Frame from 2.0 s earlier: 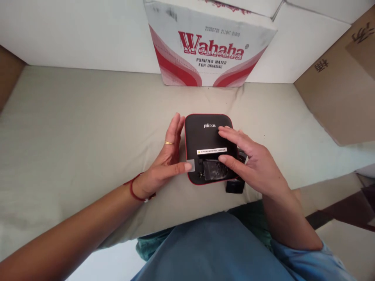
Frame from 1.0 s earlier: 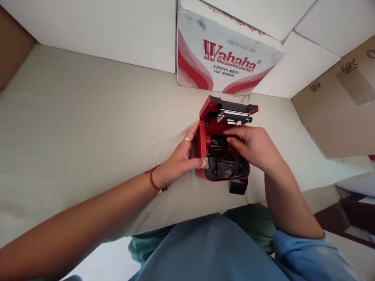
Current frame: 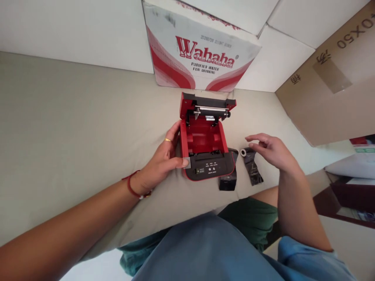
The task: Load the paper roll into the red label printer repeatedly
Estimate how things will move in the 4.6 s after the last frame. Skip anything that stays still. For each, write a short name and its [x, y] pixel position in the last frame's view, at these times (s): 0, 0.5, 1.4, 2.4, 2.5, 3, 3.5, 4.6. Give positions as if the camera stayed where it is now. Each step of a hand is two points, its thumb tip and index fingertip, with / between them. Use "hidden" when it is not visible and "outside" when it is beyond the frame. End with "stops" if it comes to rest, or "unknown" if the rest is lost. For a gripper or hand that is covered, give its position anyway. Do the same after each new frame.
black paper roll with white end: [233, 157] [273, 176] [204, 142] [203, 141] [203, 141] hidden hidden hidden
left hand: [189, 162]/[184, 120] [190, 162]/[185, 120] [190, 163]/[187, 119] [206, 180]/[219, 171] [204, 179]/[219, 171] [202, 181]/[218, 175] [190, 165]/[202, 143] [192, 160]/[184, 116]
right hand: [245, 146]/[241, 143] [253, 165]/[245, 150] [205, 138]/[198, 133] [251, 138]/[233, 142] [261, 113]/[242, 110] [235, 135]/[216, 135] [228, 151]/[214, 146] [217, 188]/[197, 172]

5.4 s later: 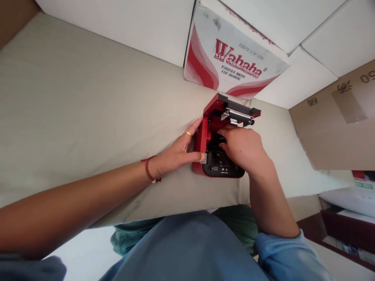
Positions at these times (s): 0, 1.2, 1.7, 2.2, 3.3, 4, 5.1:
black paper roll with white end: [254, 162] [254, 162] [254, 162] [254, 162] [298, 221] [214, 140] [217, 150]
black paper roll with white end: [218, 142] [234, 144] [255, 152] [261, 144] [241, 150] stops
left hand: [205, 156]/[207, 115] [205, 147]/[210, 122] [205, 146]/[210, 125] [182, 115]/[189, 125] [193, 129]/[193, 128] [206, 184]/[230, 177] [209, 177]/[219, 182]
right hand: [224, 142]/[218, 139] [234, 152]/[231, 140] [259, 148]/[237, 142] [254, 148]/[251, 144] [294, 219]/[278, 204] [219, 144]/[215, 135] [262, 135]/[242, 129]

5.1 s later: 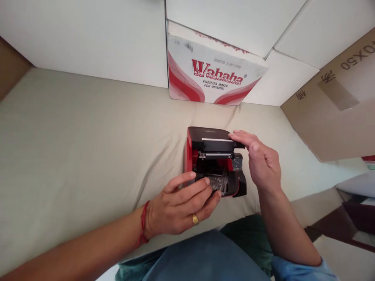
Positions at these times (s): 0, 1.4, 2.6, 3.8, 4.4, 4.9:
black paper roll with white end: [211, 165] [211, 165] [211, 165] [285, 162] [255, 170] [255, 170]
black paper roll with white end: [238, 161] [238, 161] [238, 161] [238, 161] [238, 161] [314, 202]
left hand: [206, 197]/[218, 201] [196, 164]/[184, 125] [196, 178]/[192, 133] [195, 175]/[190, 136] stops
right hand: [251, 145]/[231, 141] [226, 201]/[212, 188] [230, 164]/[220, 165] [289, 173]/[282, 167] [237, 158]/[230, 154] [303, 204]/[280, 190]

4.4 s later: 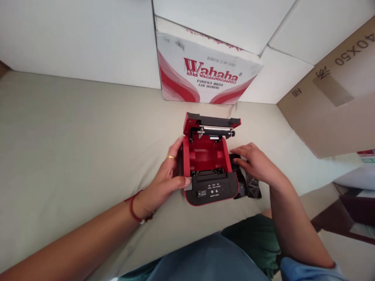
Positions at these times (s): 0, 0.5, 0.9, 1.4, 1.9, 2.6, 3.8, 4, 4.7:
black paper roll with white end: [236, 161] [319, 206] [209, 156] [205, 157] [205, 157] [205, 157] hidden hidden [206, 157]
left hand: [191, 178]/[186, 136] [190, 178]/[186, 136] [191, 180]/[188, 136] [192, 180]/[189, 136] [194, 198]/[197, 167] [203, 200]/[227, 201] [193, 188]/[184, 130] [193, 185]/[183, 129] [193, 181]/[190, 131]
right hand: [235, 157]/[228, 153] [304, 204]/[280, 191] [214, 161]/[204, 153] [219, 184]/[204, 172] [225, 204]/[210, 192] [246, 116]/[221, 107] [231, 215]/[214, 194] [229, 215]/[215, 195] [217, 154]/[209, 154]

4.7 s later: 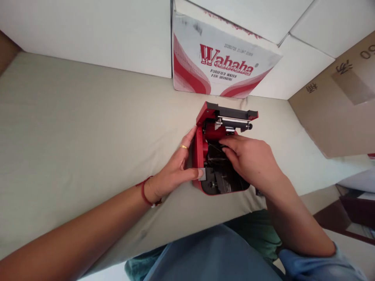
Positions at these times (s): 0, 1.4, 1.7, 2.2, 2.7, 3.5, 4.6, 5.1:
black paper roll with white end: [263, 161] [263, 161] [260, 165] [295, 192] [215, 148] [218, 148] stops
black paper roll with white end: [217, 150] [251, 161] stops
right hand: [228, 148]/[219, 148] [267, 156]/[263, 152] [259, 163]/[256, 158] [291, 194]/[273, 183] [221, 151]/[214, 144] [228, 204]/[219, 183] [265, 158]/[237, 150] [246, 167]/[229, 159]

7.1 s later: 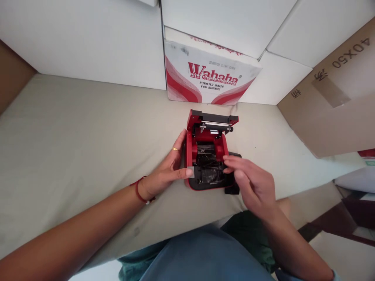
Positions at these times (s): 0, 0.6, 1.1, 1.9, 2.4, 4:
black paper roll with white end: [206, 150] [205, 151] [262, 169] [254, 157] stops
black paper roll with white end: [234, 158] [234, 158] [234, 158] [248, 179] [205, 151] hidden
left hand: [192, 173]/[188, 128] [193, 173]/[192, 129] [192, 169]/[192, 131] [184, 155]/[190, 132] [191, 185]/[197, 162] [196, 188]/[206, 173]
right hand: [233, 171]/[220, 168] [211, 153]/[208, 150] [260, 166]/[257, 166] [251, 177]/[244, 172] [212, 155]/[204, 147] [235, 158]/[220, 158]

